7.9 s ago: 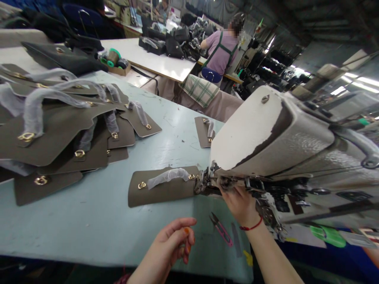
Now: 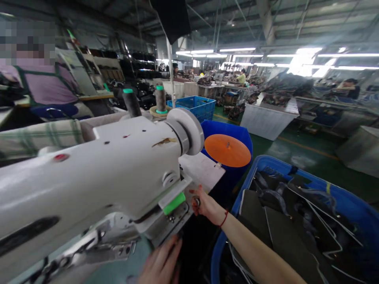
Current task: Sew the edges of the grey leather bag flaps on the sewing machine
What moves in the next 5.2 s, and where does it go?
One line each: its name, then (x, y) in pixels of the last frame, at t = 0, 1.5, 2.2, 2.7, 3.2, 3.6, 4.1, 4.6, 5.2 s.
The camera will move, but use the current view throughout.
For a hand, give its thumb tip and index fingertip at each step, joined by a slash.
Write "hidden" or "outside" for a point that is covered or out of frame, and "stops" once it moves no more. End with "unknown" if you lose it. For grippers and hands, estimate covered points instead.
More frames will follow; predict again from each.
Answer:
pink thread snips: hidden hidden (182, 170) (200, 173) outside outside stops
silver metal bobbin: (197, 202) hidden (199, 194) (164, 254) outside hidden hidden hidden hidden
left hand: (178, 248)/(187, 229) (187, 208)/(193, 207) (202, 197)/(199, 190) (207, 268)/(207, 252) unknown

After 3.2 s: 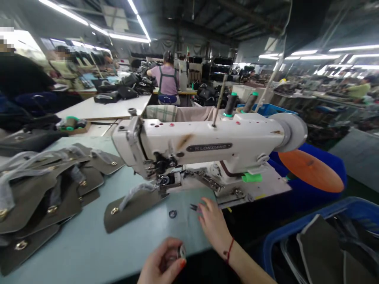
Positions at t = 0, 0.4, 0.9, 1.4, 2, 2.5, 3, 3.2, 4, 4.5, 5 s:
silver metal bobbin: (194, 230) (141, 261) outside outside outside (139, 277) (146, 264) (148, 261) (170, 216) (158, 235) (150, 266)
dark round bobbin case: (173, 214) (173, 214) (173, 214) (173, 214) (173, 214) (173, 214) (173, 214) (173, 214) (170, 219) (160, 234) (155, 268)
right hand: (202, 219)/(195, 209) (140, 281)/(145, 248) outside outside (154, 272)/(153, 278) outside/(141, 277) (142, 275)/(143, 252) (147, 270)/(147, 249) (170, 221)/(171, 216) (161, 242)/(162, 230) (166, 248)/(163, 256)

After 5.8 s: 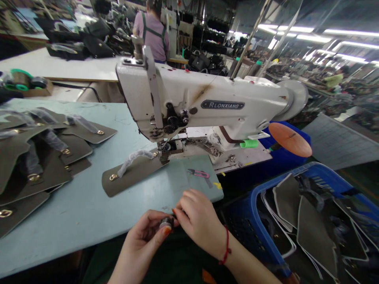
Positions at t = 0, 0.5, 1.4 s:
right hand: (176, 209)/(181, 215) (170, 210)/(161, 200) (169, 150)/(169, 151)

